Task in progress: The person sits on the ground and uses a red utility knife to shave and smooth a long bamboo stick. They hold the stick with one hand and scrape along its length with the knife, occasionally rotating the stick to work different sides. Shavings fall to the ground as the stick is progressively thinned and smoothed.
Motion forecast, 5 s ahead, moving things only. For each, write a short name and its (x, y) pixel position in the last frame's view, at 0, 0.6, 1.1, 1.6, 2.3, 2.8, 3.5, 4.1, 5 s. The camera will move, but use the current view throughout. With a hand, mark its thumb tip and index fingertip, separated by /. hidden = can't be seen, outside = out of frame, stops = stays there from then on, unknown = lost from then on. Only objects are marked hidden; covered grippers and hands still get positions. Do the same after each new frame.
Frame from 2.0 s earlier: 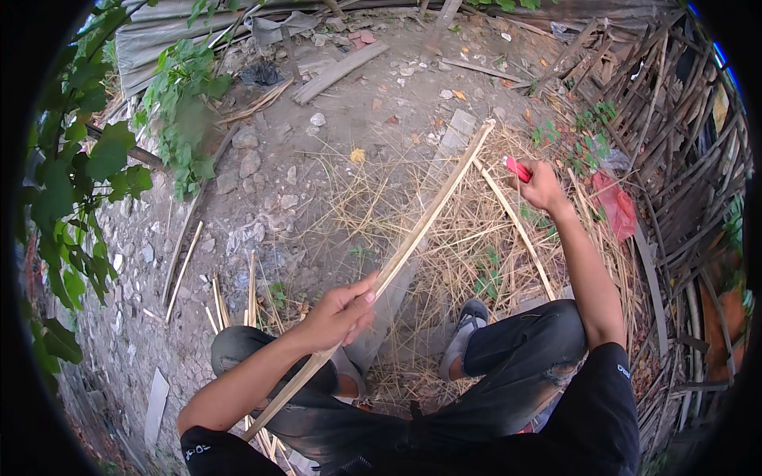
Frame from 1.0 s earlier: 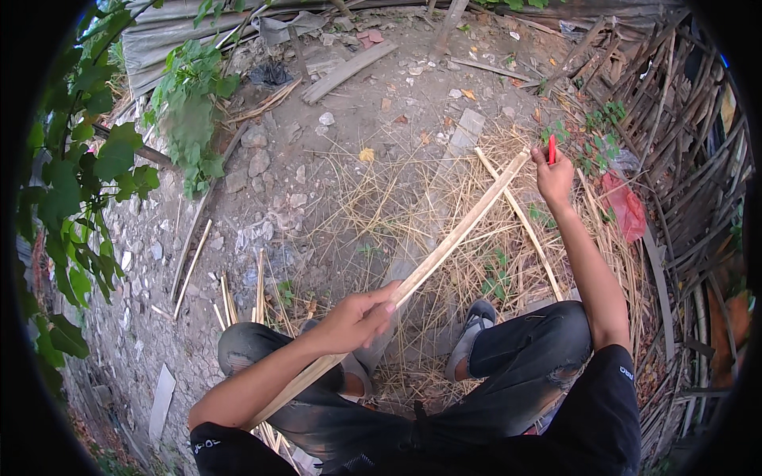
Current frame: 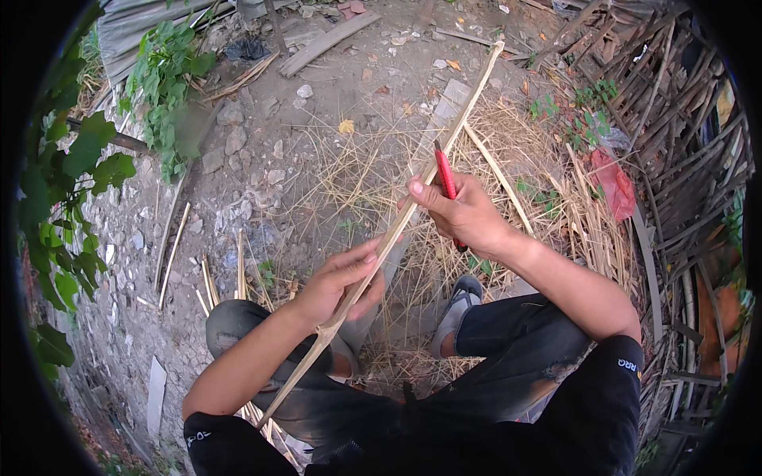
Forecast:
long split bamboo stick: (381, 252) (401, 254) (375, 236) (371, 230) (382, 228) (370, 235) (377, 282) (385, 257) (362, 241)
red utility knife: (446, 176) (478, 151) (398, 239) (425, 183) (417, 191) (389, 247) (518, 135) (461, 155) (390, 233)
left hand: (369, 255)/(395, 240) (379, 285)/(394, 269) (368, 257)/(382, 247) (362, 250)/(381, 238) (374, 255)/(388, 232) (367, 261)/(369, 230) (360, 305)/(374, 272) (369, 278)/(383, 264) (354, 267)/(367, 262)
right hand: (413, 185)/(408, 203) (460, 144)/(455, 166) (390, 247)/(412, 249) (397, 186)/(405, 192) (388, 198)/(393, 200) (380, 258)/(390, 255) (502, 120)/(493, 145) (430, 163)/(439, 177) (384, 240)/(408, 235)

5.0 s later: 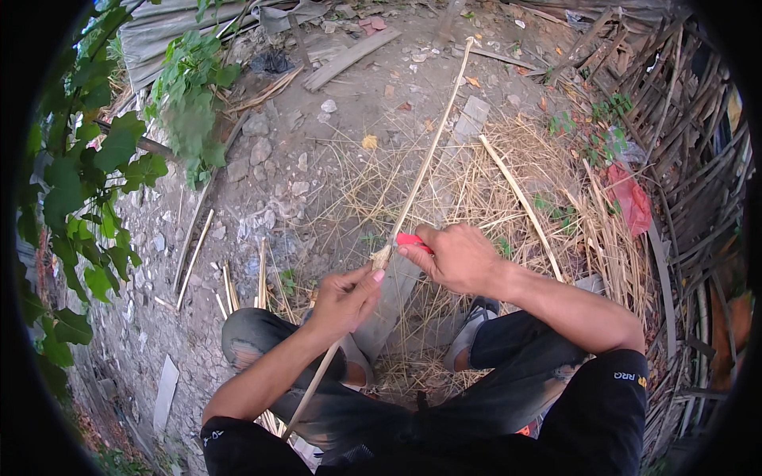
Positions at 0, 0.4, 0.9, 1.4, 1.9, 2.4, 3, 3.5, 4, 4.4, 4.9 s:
long split bamboo stick: (386, 250) (387, 309) (386, 262) (388, 303) (400, 322) (390, 320) (404, 333) (389, 292) (374, 266) (378, 265) (379, 259)
red utility knife: (413, 243) (577, 162) (413, 250) (502, 156) (556, 150) (554, 148) (580, 154) (514, 159) (436, 208) (412, 251) (403, 262)
left hand: (378, 274)/(390, 270) (366, 329)/(386, 324) (369, 285)/(386, 284) (374, 325)/(376, 339) (379, 346)/(381, 355) (375, 344)/(374, 355) (387, 353)/(384, 365) (376, 314)/(384, 327) (366, 288)/(377, 282) (375, 289)/(378, 297) (380, 287)/(381, 285)
right hand: (407, 249)/(430, 246) (573, 138)/(569, 164) (413, 256)/(429, 249) (497, 155)/(505, 178) (551, 148)/(560, 156) (539, 147)/(550, 154) (563, 154)/(572, 157) (505, 159)/(515, 170) (432, 217)/(451, 208) (405, 259)/(424, 254) (398, 270)/(418, 265)

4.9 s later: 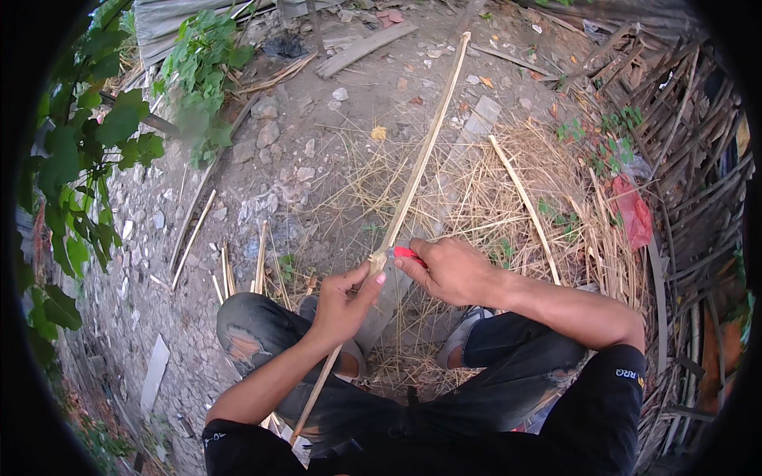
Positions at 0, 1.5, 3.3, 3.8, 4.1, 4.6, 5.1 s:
long split bamboo stick: (383, 250) (384, 253) (374, 294) (391, 322) (383, 318) (381, 321) (381, 334)
red utility knife: (407, 255) (421, 243) (464, 186) (568, 152) (597, 178) (508, 196) (549, 186)
left hand: (382, 278)/(383, 276) (382, 285)/(375, 260) (368, 324)/(369, 301) (374, 348)/(381, 325) (369, 346)/(378, 326) (367, 350)/(370, 327) (365, 356)/(373, 334)
right hand: (402, 262)/(422, 259) (413, 251)/(431, 251) (457, 194)/(475, 213) (569, 141)/(563, 168) (596, 165)/(588, 189) (507, 194)/(514, 210) (542, 187)/(546, 206)

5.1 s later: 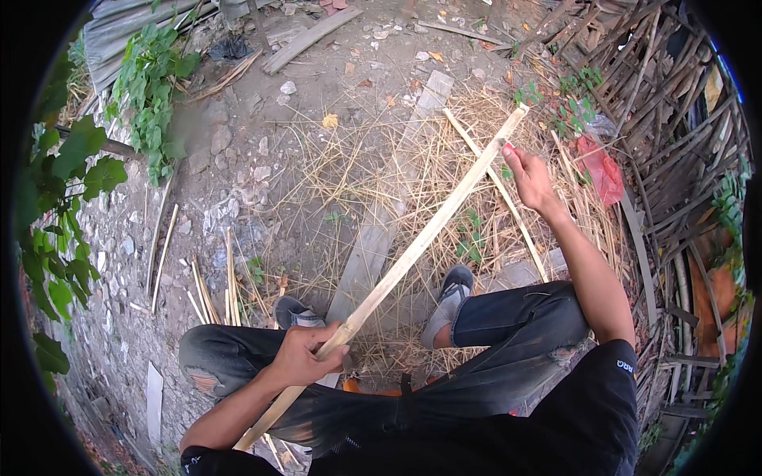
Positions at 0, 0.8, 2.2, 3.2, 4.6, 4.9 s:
long split bamboo stick: (354, 324) (350, 316) (349, 316) (354, 328) (348, 275) (346, 271)
red utility knife: (508, 149) (478, 178) (580, 144) (560, 116) (367, 264) (362, 269)
left hand: (342, 348)/(346, 325) (337, 348)/(340, 323) (331, 352)/(335, 325) (339, 353)/(341, 333) (345, 296)/(358, 284) (344, 291)/(360, 281)
right hand: (500, 151)/(508, 169) (471, 181)/(481, 192) (562, 146)/(566, 149) (540, 111)/(545, 114) (366, 273)/(382, 266) (359, 277)/(376, 282)

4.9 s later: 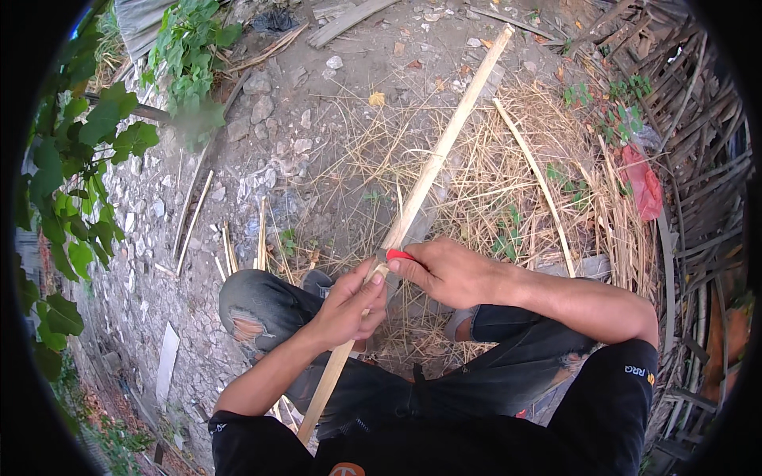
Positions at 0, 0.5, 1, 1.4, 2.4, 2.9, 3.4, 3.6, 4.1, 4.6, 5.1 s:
long split bamboo stick: (383, 256) (382, 252) (354, 260) (375, 246) (384, 269) (388, 297) (379, 297) (376, 290) (374, 286) (361, 279) (365, 254)
red utility knife: (400, 256) (403, 240) (546, 140) (411, 234) (467, 157) (577, 115) (581, 131) (567, 140) (558, 150) (508, 181) (407, 275)
left hand: (379, 277)/(396, 267) (377, 280)/(389, 264) (354, 288)/(369, 268) (373, 274)/(386, 255) (377, 298)/(392, 282) (371, 331)/(389, 315) (360, 328)/(376, 309) (363, 322)/(377, 305) (364, 317)/(376, 302) (368, 315)/(375, 303) (389, 300)/(375, 282)
right hand: (397, 265)/(412, 271) (398, 247)/(415, 239) (537, 132)/(545, 158) (405, 245)/(427, 248) (457, 158)/(479, 180) (570, 110)/(575, 120) (571, 130)/(582, 132) (559, 145)/(569, 144) (540, 160)/(572, 166) (508, 195)/(520, 193) (422, 284)/(429, 272)

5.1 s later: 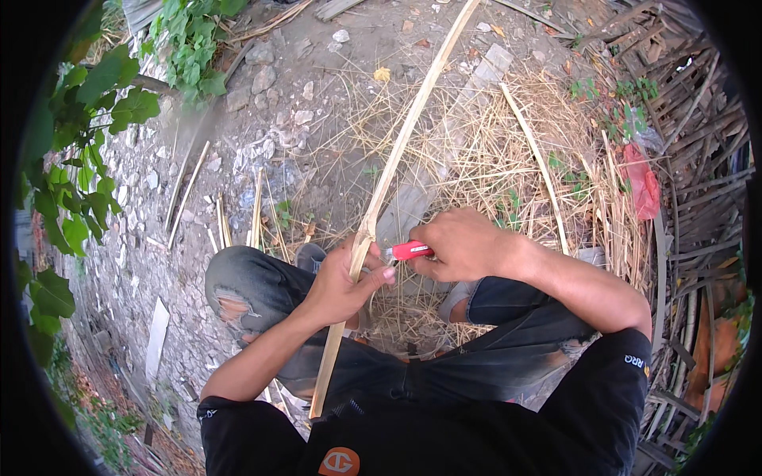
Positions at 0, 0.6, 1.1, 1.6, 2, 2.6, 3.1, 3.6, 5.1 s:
long split bamboo stick: (368, 226) (391, 250) (401, 281) (394, 267) (374, 220) (377, 216) (388, 270) (384, 218) (394, 257)
red utility knife: (410, 250) (558, 100) (596, 118) (598, 134) (467, 154) (397, 214) (608, 145) (497, 112) (555, 115)
left hand: (391, 275)/(376, 255) (389, 283)/(386, 277) (399, 310)/(403, 296) (382, 283)/(387, 283) (366, 239)/(374, 228) (370, 242)/(370, 219) (366, 293)/(381, 270) (361, 239)/(394, 233) (366, 274)/(394, 282)
right hand: (425, 259)/(432, 248) (544, 102)/(555, 93) (585, 115)/(590, 115) (587, 125)/(596, 140) (462, 156)/(480, 181) (392, 216)/(422, 223) (600, 129)/(596, 157) (491, 116)/(510, 146) (544, 107)/(548, 129)

